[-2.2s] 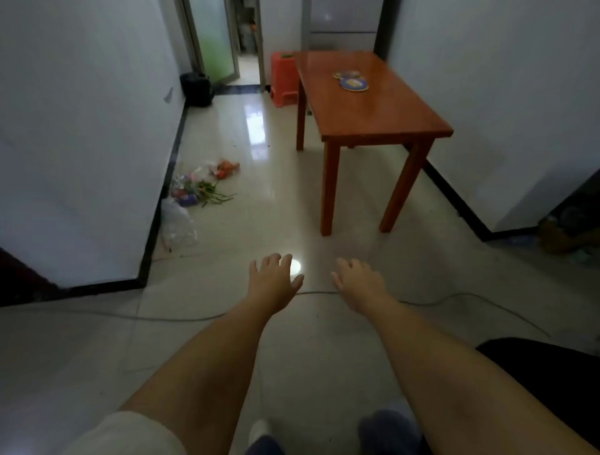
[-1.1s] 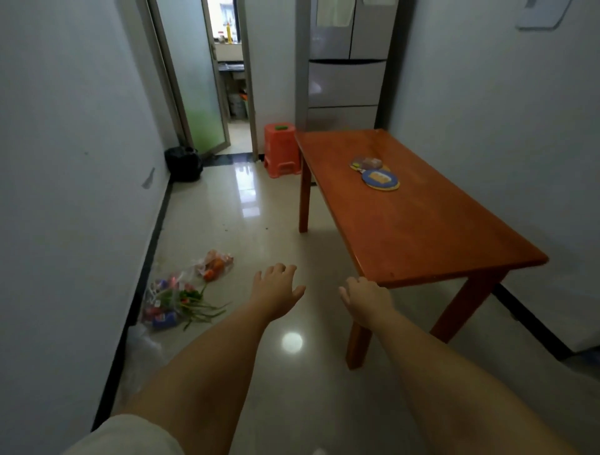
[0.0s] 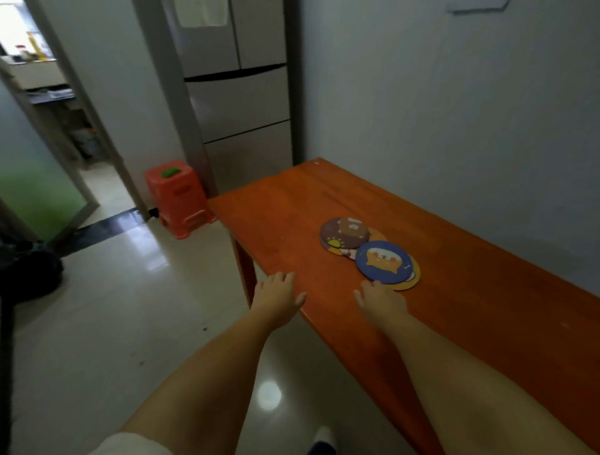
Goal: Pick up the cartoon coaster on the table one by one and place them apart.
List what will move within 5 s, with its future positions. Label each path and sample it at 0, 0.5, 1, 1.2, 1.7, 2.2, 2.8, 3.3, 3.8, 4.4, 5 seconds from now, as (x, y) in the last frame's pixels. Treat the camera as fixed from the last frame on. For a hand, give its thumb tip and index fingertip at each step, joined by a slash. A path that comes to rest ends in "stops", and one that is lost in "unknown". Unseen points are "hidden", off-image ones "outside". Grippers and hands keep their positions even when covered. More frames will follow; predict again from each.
blue shiba dog coaster: (384, 262) (384, 262) (382, 266) (381, 264) (337, 228) (274, 214) stops
brown bear and sun coaster: (344, 234) (344, 234) (344, 234) (344, 234) (344, 234) (344, 234) (344, 234) (345, 237) (357, 240) (410, 339) (427, 353)
left hand: (305, 292)/(292, 271) (346, 248)/(341, 240) (374, 251)/(365, 245) (360, 248)/(362, 251) (320, 222)/(316, 216) (266, 207)/(261, 200) (288, 208)/(283, 208) (329, 223)/(327, 227) (344, 224)/(342, 225) (393, 309)/(388, 309) (388, 298)/(383, 295)
right hand: (355, 289)/(363, 291) (394, 261)/(400, 260) (406, 276)/(416, 280) (410, 279)/(410, 276) (364, 234)/(363, 228) (296, 222)/(294, 217) (316, 219)/(318, 223) (366, 241)/(364, 249) (378, 252)/(382, 255) (448, 357)/(450, 365) (456, 345)/(469, 346)

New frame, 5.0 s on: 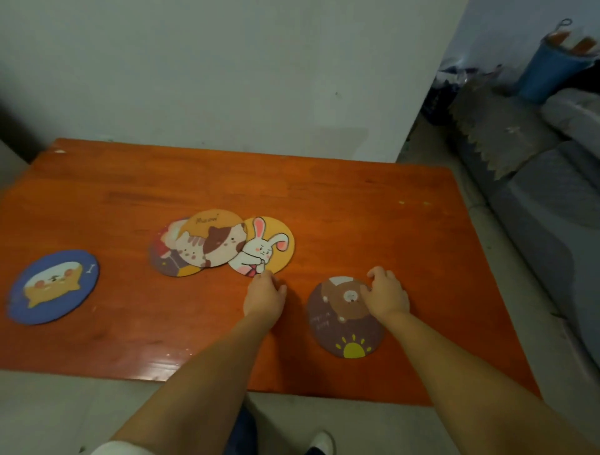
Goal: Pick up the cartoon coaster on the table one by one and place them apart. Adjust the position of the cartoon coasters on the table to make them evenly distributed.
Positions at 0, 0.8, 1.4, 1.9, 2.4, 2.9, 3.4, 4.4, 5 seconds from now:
orange Meow cat coaster: (212, 238) (212, 237) (340, 254) (551, 370) outside (551, 219) (463, 239) (429, 254) (429, 254)
left hand: (284, 284)/(276, 283) (180, 229)/(176, 233) (305, 239)/(299, 240) (508, 341)/(512, 350) outside (517, 219)/(527, 222) (446, 264)/(459, 261) (396, 227)/(396, 234) (393, 120)/(394, 124)
right hand: (363, 284)/(369, 275) (250, 232)/(245, 230) (382, 261)/(379, 263) outside outside (583, 210)/(575, 212) (464, 211)/(459, 214) (409, 186)/(404, 182) (403, 92)/(401, 93)

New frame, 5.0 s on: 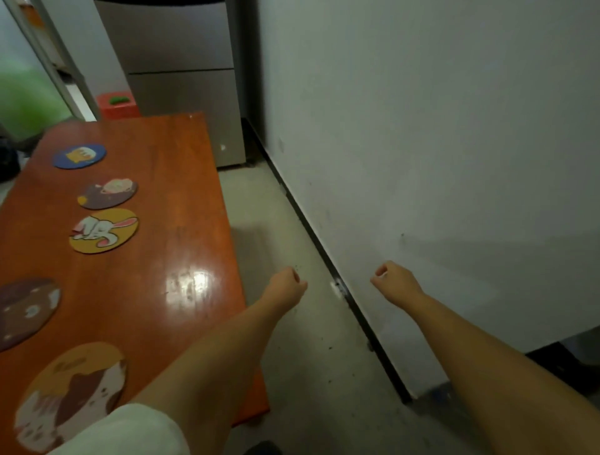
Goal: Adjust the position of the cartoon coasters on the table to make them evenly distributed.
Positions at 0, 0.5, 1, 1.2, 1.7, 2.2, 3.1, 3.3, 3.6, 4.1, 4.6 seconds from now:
yellow rabbit coaster: (103, 230) (103, 230) (103, 230) (103, 230) (103, 230) (112, 229) (177, 268) stops
purple bear and balloon coaster: (107, 193) (107, 193) (107, 193) (107, 193) (107, 193) (107, 193) (107, 193) (107, 193) (107, 193) (107, 193) (124, 189)
left hand: (304, 282)/(298, 284) (281, 222)/(278, 224) (172, 220)/(170, 225) (142, 230)/(141, 234) (110, 251)/(98, 263) (92, 253)/(95, 257) (174, 309)/(178, 300) (169, 309)/(162, 325) (136, 270)/(141, 270) (102, 211)/(106, 210) (110, 206)/(113, 197)
right hand: (373, 278)/(378, 279) (334, 209)/(337, 211) (225, 187)/(228, 189) (187, 188)/(188, 189) (135, 204)/(134, 209) (122, 215)/(120, 206) (167, 257)/(175, 244) (167, 256)/(173, 250) (139, 220)/(154, 210) (110, 176)/(117, 179) (117, 178)/(122, 170)

